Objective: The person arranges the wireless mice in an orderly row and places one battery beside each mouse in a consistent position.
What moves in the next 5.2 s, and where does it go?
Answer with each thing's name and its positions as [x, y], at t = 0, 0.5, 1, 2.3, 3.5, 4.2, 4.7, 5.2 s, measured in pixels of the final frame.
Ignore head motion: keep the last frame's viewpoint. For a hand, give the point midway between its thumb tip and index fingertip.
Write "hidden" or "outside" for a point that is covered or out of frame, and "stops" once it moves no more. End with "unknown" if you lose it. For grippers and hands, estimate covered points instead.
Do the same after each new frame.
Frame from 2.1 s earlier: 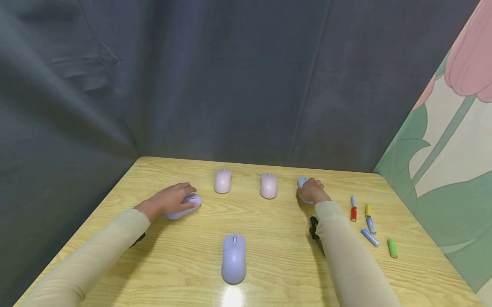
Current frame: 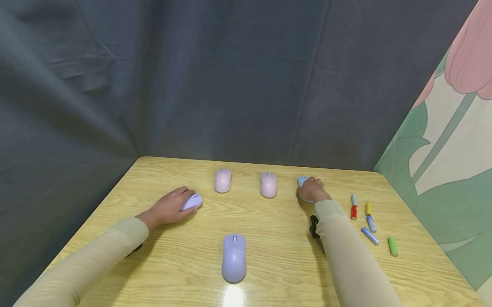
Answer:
purple wireless mouse: [187, 205] [196, 205] [204, 206] [214, 211] [214, 211] [215, 211] [214, 210] hidden
left hand: [201, 201] [208, 199] [215, 201] [223, 204] stops

